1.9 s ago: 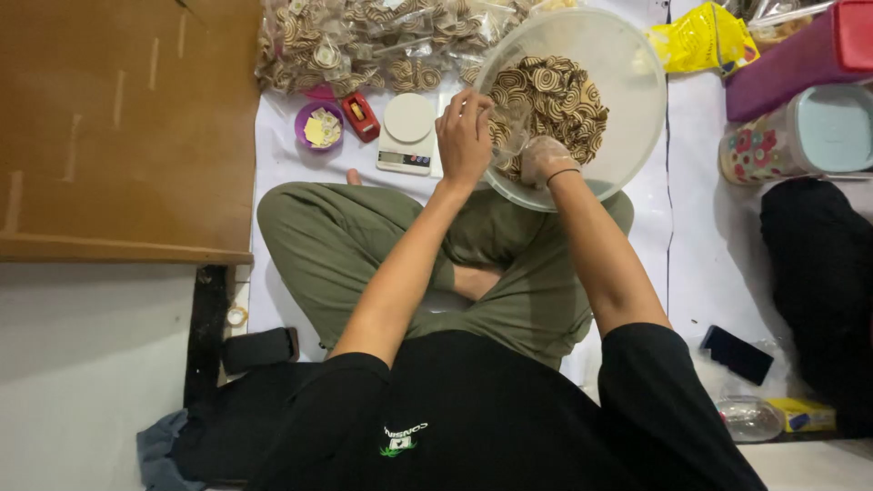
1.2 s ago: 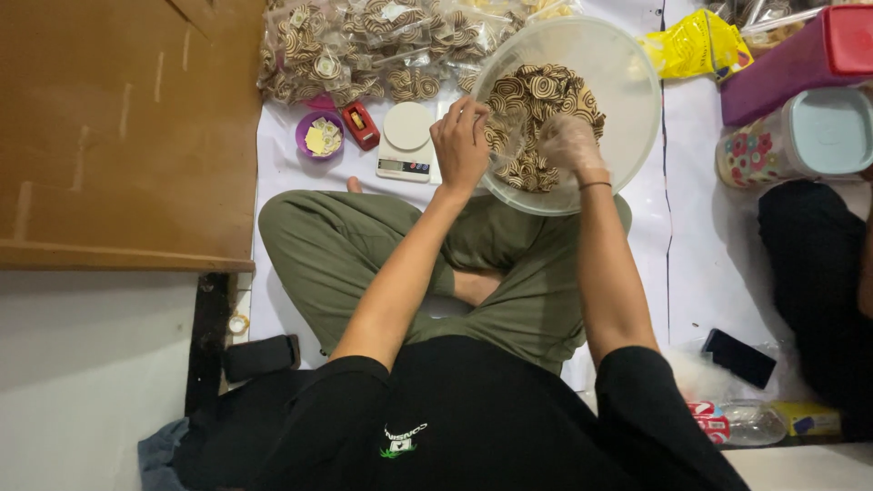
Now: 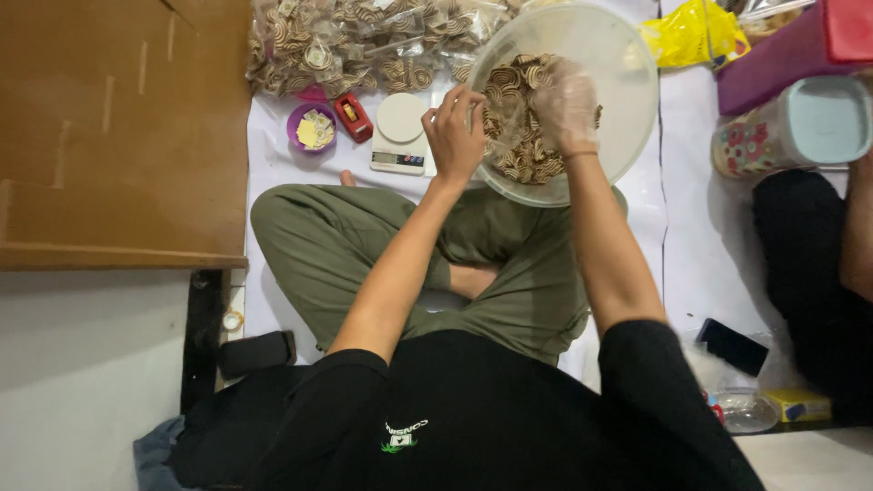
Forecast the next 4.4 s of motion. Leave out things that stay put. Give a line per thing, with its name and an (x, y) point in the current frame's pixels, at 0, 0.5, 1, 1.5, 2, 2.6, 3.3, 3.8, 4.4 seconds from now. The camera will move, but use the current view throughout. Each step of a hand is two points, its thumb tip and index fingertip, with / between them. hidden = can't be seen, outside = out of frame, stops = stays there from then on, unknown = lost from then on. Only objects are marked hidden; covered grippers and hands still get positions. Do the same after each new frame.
right hand: (554, 87)/(542, 75) (514, 99)/(528, 53) (499, 102)/(514, 59) (506, 104)/(514, 66) (521, 103)/(518, 107) (548, 131)/(552, 113) (513, 100)/(510, 99) (487, 132)/(479, 106) (565, 98)/(568, 79)

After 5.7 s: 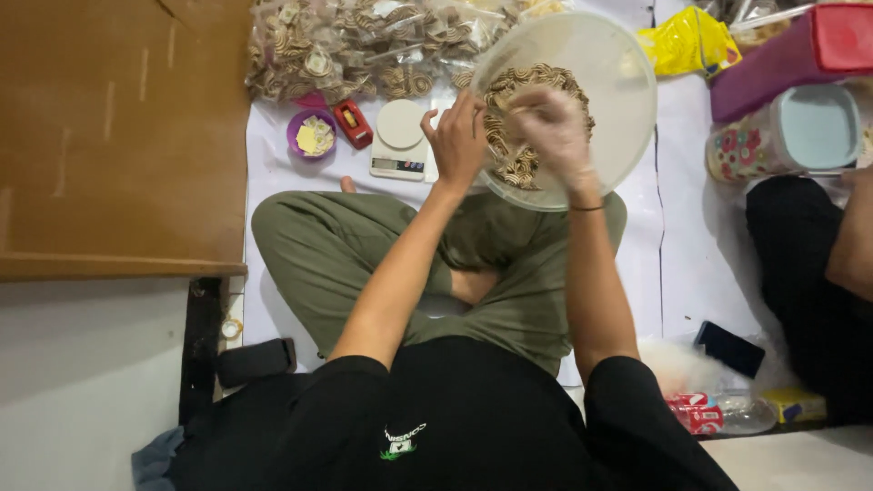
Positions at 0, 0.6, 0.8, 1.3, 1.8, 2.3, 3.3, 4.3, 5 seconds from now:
large translucent plastic tub of spiral crackers: (563, 113) (566, 113) (565, 113) (561, 109) (563, 110) (564, 111) (561, 110) (570, 103) (586, 89)
small clear plastic bag of spiral crackers: (502, 134) (507, 132) (507, 132) (504, 128) (500, 131) (504, 130) (502, 130) (513, 125) (542, 113)
left hand: (482, 111)/(486, 105) (481, 114)/(486, 109) (479, 113)/(484, 111) (481, 108)/(482, 106) (482, 108)/(484, 108) (482, 110)/(486, 106) (482, 109)/(484, 107) (498, 99)/(496, 91) (519, 93)/(496, 61)
right hand: (515, 113)/(509, 107) (548, 135)/(543, 111) (541, 145)/(537, 114) (540, 136)/(535, 138) (503, 103)/(502, 87) (509, 118)/(486, 112) (497, 133)/(500, 115) (534, 128)/(529, 145) (576, 96)/(568, 99)

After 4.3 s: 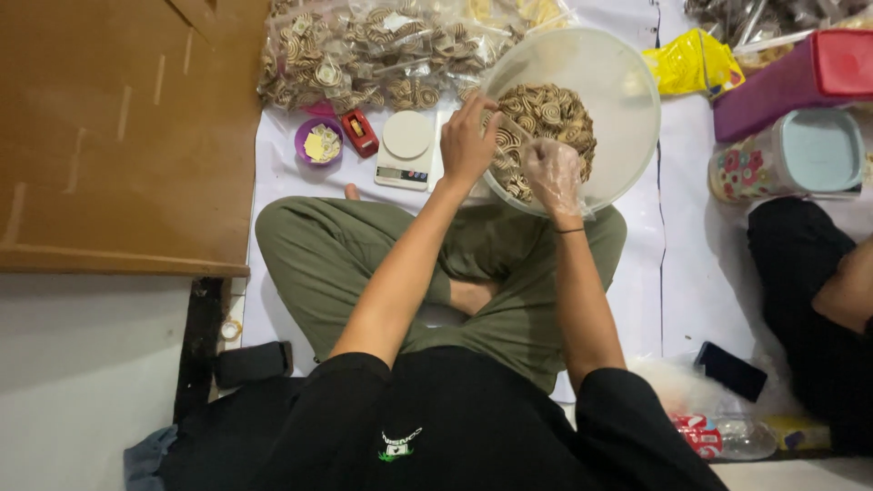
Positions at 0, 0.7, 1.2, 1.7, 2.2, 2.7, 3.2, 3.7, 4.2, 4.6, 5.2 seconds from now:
large translucent plastic tub of spiral crackers: (567, 123) (581, 111) (589, 116) (575, 118) stops
small clear plastic bag of spiral crackers: (513, 142) (541, 131) (563, 110) (443, 83) (430, 145) (418, 152) (444, 141) (403, 131) (405, 143) stops
left hand: (499, 116)/(498, 108) (519, 110)/(499, 79) (525, 151)/(510, 117) (458, 206)/(460, 194) (387, 157)/(402, 150) (387, 144)/(412, 145) (421, 174)/(413, 155) (416, 174)/(379, 135) (432, 198)/(416, 174) (435, 201)/(430, 168) (418, 179)/(415, 154)
right hand: (533, 145)/(528, 161) (575, 115)/(568, 118) (609, 73)/(599, 79) (487, 33)/(475, 44) (440, 118)/(428, 121) (434, 139)/(452, 120) (450, 110)/(456, 121) (433, 127)/(435, 128) (443, 154)/(448, 153) (434, 164)/(449, 154) (417, 170)/(412, 160)

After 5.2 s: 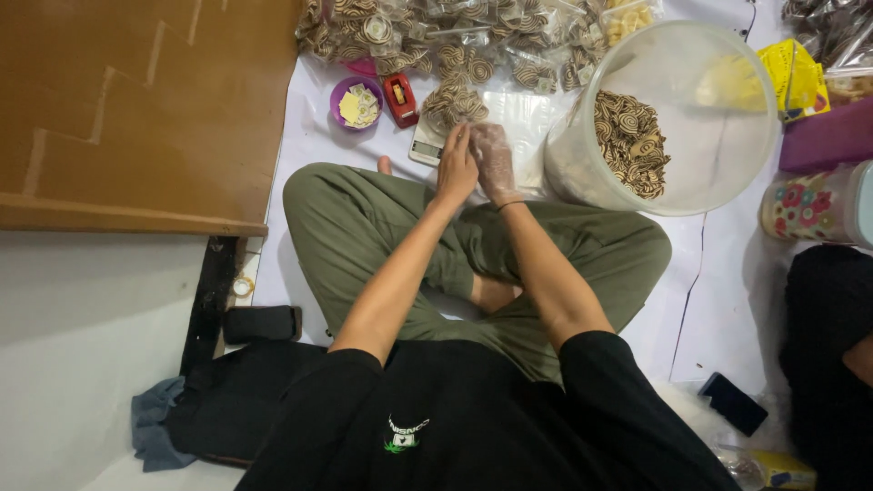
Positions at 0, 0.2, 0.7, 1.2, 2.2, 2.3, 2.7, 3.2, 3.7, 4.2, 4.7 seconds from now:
small bunch of brown spiral crackers: hidden hidden hidden hidden (538, 86) (581, 86) hidden hidden hidden hidden hidden
left hand: (467, 153)/(469, 125) (466, 147)/(470, 125) (474, 136)/(473, 117) (469, 133)/(462, 112) (454, 121)/(452, 90) (455, 122)/(451, 87) (453, 119)/(457, 95) (459, 116)/(459, 105) (459, 132)/(467, 124) (456, 135)/(458, 108) (455, 144)/(451, 110)
right hand: (467, 143)/(464, 131) (465, 137)/(461, 115) (473, 122)/(480, 120) (472, 113)/(472, 115) (543, 106)/(550, 97) (580, 111)/(597, 103) (617, 156)/(616, 153) (468, 119)/(458, 115) (458, 126)/(466, 128) (466, 109)/(466, 113) (505, 108)/(501, 98)

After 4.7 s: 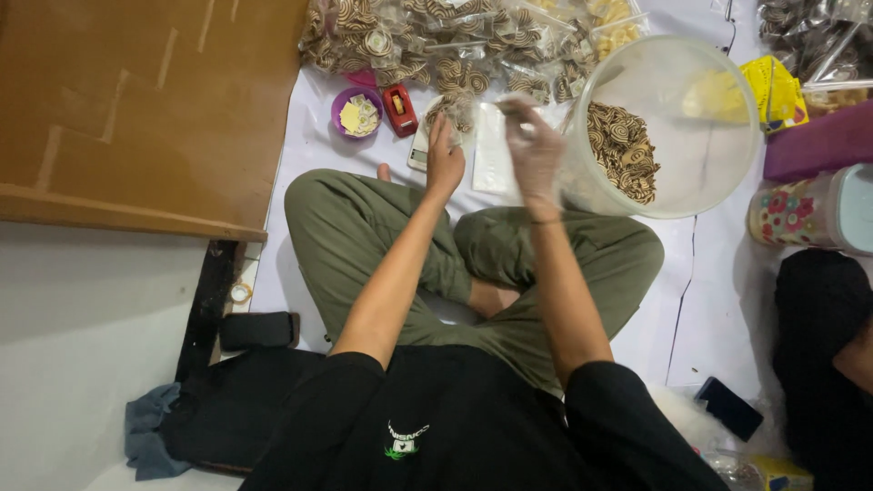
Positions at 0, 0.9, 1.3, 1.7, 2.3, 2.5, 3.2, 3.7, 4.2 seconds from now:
left hand: (455, 152)/(451, 119) (424, 158)/(431, 136) (440, 164)/(454, 147) (454, 159)/(454, 126) (470, 164)/(467, 140) (471, 163)/(466, 137) (471, 165)/(469, 144) (466, 167)/(456, 137) (459, 143)/(442, 118)
right hand: (505, 114)/(501, 104) (645, 125)/(636, 117) (484, 162)/(471, 147) (466, 132)/(462, 125) (449, 138)/(472, 106) (459, 141)/(480, 106) (463, 140)/(465, 126) (454, 126)/(459, 124) (455, 117)/(454, 118)

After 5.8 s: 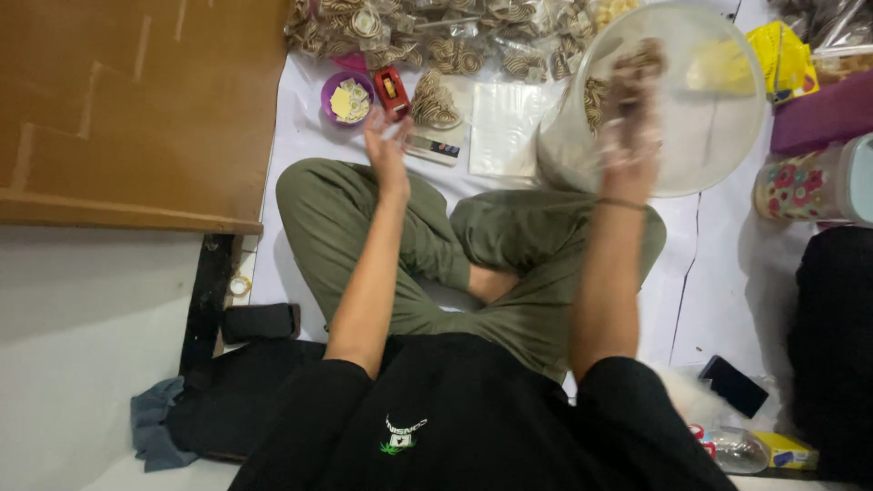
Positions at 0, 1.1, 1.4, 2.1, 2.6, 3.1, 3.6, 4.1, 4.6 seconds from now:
left hand: (395, 136)/(380, 109) (417, 141)/(429, 134) (429, 152)/(443, 144) (424, 146)/(437, 128) (425, 143)/(432, 120) (423, 142)/(431, 125) (403, 130)/(415, 105) (409, 153)/(416, 151) (404, 148)/(412, 150)
right hand: (622, 112)/(643, 75) (470, 112)/(457, 107) (446, 119)/(444, 104) (460, 114)/(455, 111) (451, 116)/(442, 100) (508, 98)/(502, 82) (610, 138)/(611, 132) (473, 147)/(472, 129) (475, 103)/(464, 96)

